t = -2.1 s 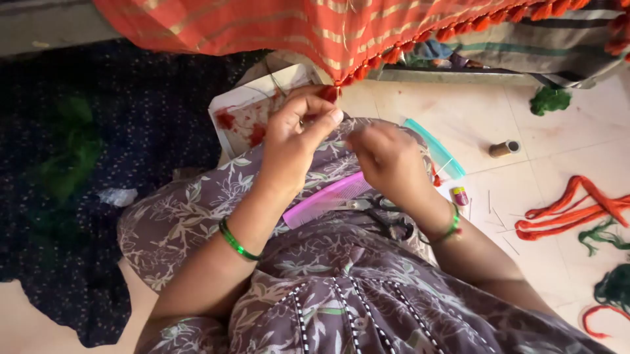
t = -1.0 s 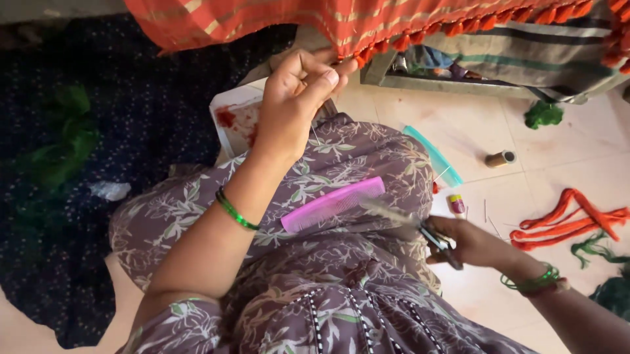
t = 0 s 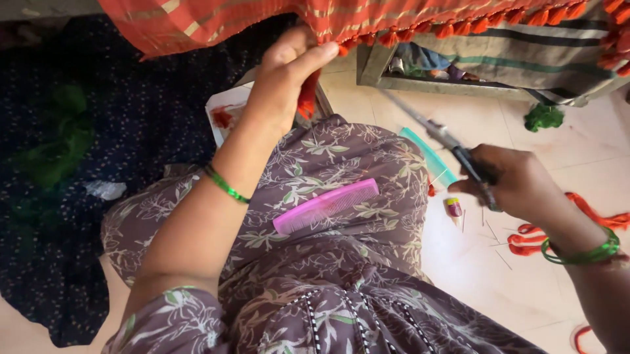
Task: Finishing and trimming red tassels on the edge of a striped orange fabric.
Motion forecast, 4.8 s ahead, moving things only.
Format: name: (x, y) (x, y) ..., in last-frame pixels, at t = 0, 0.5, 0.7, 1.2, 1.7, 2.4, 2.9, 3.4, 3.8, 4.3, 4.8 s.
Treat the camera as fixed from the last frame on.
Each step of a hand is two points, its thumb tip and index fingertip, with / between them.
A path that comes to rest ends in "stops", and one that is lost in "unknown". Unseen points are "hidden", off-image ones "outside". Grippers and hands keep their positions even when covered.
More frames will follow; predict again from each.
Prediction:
large black-handled scissors: (446, 138) (468, 120) (461, 124) (453, 138) (446, 128) (407, 94) (397, 192) (380, 200) (469, 127) (451, 135) (467, 140)
striped orange fabric with red tassels: (330, 17) (336, 23) (332, 26) (329, 25) (330, 22) (333, 25) (343, 24) (343, 24) (349, 13) (344, 21) (345, 17)
red-orange thread skein: (307, 96) (323, 97) (321, 105) (320, 99) (332, 79) (334, 88) (217, 234) (221, 181) stops
left hand: (331, 48)/(338, 31) (340, 51)/(352, 58) (346, 64)/(354, 61) (328, 66)/(343, 53) (330, 72)/(337, 69) (330, 82)/(339, 85) (167, 220)/(194, 219) (306, 113)/(276, 70) (359, 56)/(363, 47) (358, 85)/(362, 70) (353, 82)/(359, 69)
right hand: (456, 189)/(469, 178) (475, 163)/(505, 151) (474, 163)/(502, 154) (471, 179)/(492, 166) (456, 185)/(482, 157) (436, 147)/(475, 123) (429, 225)/(423, 200) (403, 232)/(403, 211) (448, 175)/(481, 165) (443, 166)/(475, 162) (444, 169)/(476, 171)

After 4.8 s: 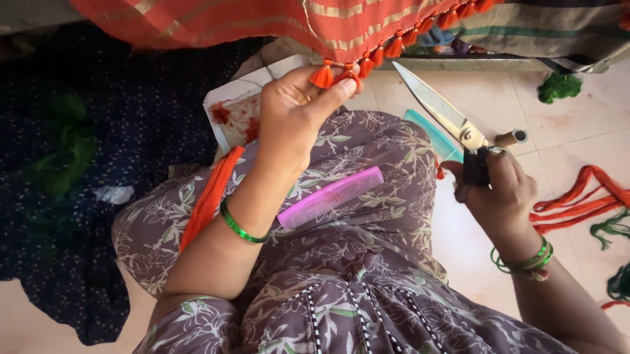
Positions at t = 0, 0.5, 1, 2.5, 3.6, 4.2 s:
large black-handled scissors: (470, 137) (379, 202) (369, 193) stops
striped orange fabric with red tassels: (330, 22) (336, 17) (322, 2) (352, 2) outside (335, 9)
left hand: (346, 85)/(352, 71) (345, 67)/(352, 61) (332, 84)/(345, 77) (357, 58)/(350, 53) (359, 67)/(359, 68) (338, 55)/(351, 53)
right hand: (448, 166)/(482, 166) (394, 239)/(399, 218) (388, 33)/(332, 29) (365, 62)/(350, 66) unknown

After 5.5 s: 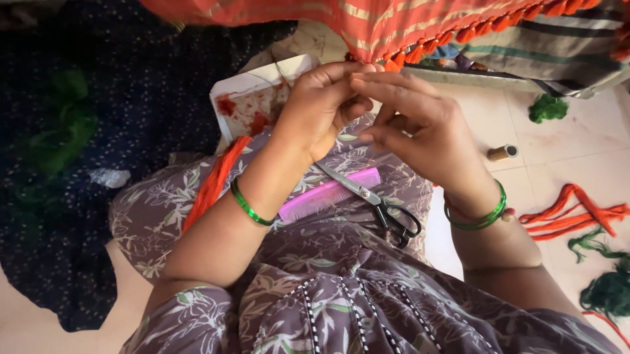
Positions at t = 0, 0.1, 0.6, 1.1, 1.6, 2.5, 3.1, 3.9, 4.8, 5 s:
striped orange fabric with red tassels: (369, 22) (369, 23) (363, 23) (369, 21) (335, 10) (336, 10) (357, 17) (326, 0) (372, 12) (331, 1)
left hand: (359, 73)/(371, 70) (358, 72)/(369, 67) (354, 63)/(365, 64) (353, 64)/(364, 65) (360, 80)/(354, 78) (347, 70)/(344, 70) (339, 77)/(343, 67) (356, 76)/(352, 71) stops
right hand: (371, 132)/(356, 83) (368, 135)/(355, 85) (383, 139)/(386, 103) (408, 114)/(412, 103) (376, 57)/(373, 60) (373, 36)/(361, 24) (373, 85)/(377, 75) (360, 42)/(360, 34) (400, 89)/(387, 82) (373, 61)/(363, 51)

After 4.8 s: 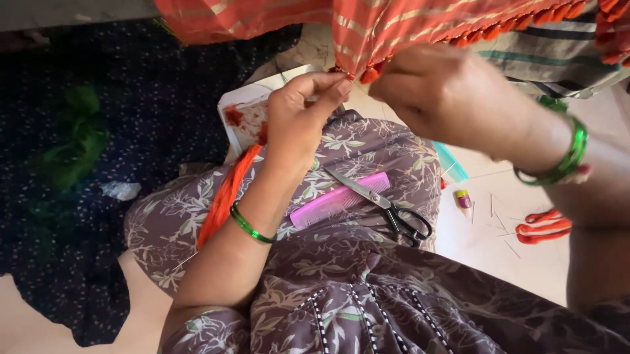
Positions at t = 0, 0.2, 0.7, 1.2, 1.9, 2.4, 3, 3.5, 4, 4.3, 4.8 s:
striped orange fabric with red tassels: (359, 25) (319, 15) (327, 19) (355, 27) (357, 23) (353, 23) (355, 23) (361, 18) (356, 20) stops
left hand: (346, 88)/(348, 80) (347, 87)/(345, 81) (347, 88)/(347, 91) (349, 85)/(349, 78) (347, 90)/(343, 72) (347, 80)/(342, 79) (360, 87)/(358, 80) (352, 84)/(351, 81) (351, 82)/(346, 82) (354, 95)/(352, 88) (371, 109)/(367, 99)
right hand: (390, 98)/(377, 93) (361, 73)/(351, 64) (371, 53)/(361, 45) (407, 77)/(413, 58) (370, 72)/(371, 78) (362, 77)/(369, 76) (375, 90)/(379, 83) (371, 80)/(369, 58) (370, 82)/(366, 69) (376, 64)/(378, 64) (374, 94)/(375, 91)

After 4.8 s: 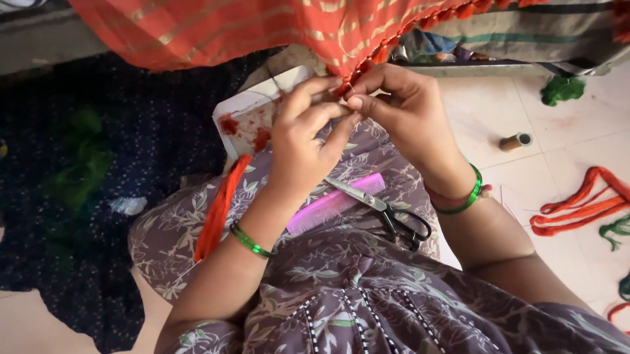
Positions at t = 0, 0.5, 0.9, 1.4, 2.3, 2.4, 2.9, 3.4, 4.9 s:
large black-handled scissors: (375, 203) (375, 203) (375, 203) (375, 203) (375, 203) (375, 203) (375, 203) (375, 203) (405, 221)
striped orange fabric with red tassels: (325, 29) (322, 36) (324, 35) (325, 32) (323, 36) (324, 31) (336, 30) (339, 33) (310, 43)
left hand: (351, 116)/(345, 107) (318, 104)/(320, 93) (319, 84)/(307, 91) (343, 97)/(341, 89) (338, 96)/(332, 87) (342, 100)/(336, 89) (351, 103)/(343, 95) (346, 93)/(334, 94) (298, 89)/(296, 95)
right hand: (354, 100)/(355, 97) (348, 96)/(348, 89) (364, 96)/(343, 93) (358, 100)/(357, 93) (354, 90)/(345, 79) (355, 88)/(350, 78) (384, 89)/(385, 82) (388, 92)/(391, 90) (429, 251)/(426, 240)

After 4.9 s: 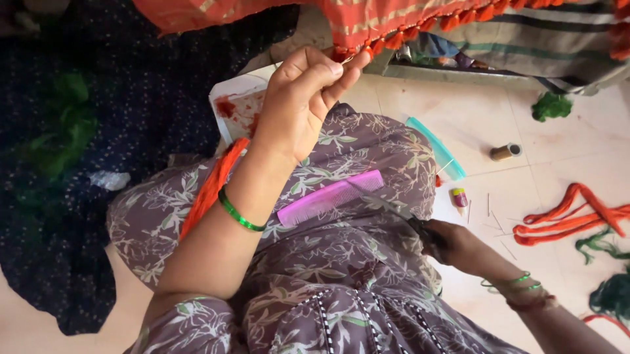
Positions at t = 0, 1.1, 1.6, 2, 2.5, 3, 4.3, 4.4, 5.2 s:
large black-handled scissors: (408, 216) (413, 179) (373, 207) (373, 207) (373, 207) (373, 207) (457, 143) (458, 137) (455, 85)
striped orange fabric with red tassels: (349, 20) (343, 12) outside (353, 3) (353, 13) (328, 6) (341, 19) (341, 19) (347, 17)
left hand: (333, 66)/(331, 72) (307, 63)/(304, 58) (167, 25)/(169, 17) (239, 33)/(239, 29) (384, 44)/(379, 28) (370, 51)/(373, 42) (368, 35)/(373, 33) (364, 38)/(370, 40) (361, 56)/(365, 57)
right hand: (429, 248)/(427, 237) (429, 210)/(431, 203) (476, 100)/(465, 87) (614, 6)/outside (599, 20)/(591, 19) (522, 47)/(526, 43) (477, 190)/(486, 172) (487, 185)/(498, 168) (505, 131)/(509, 109)

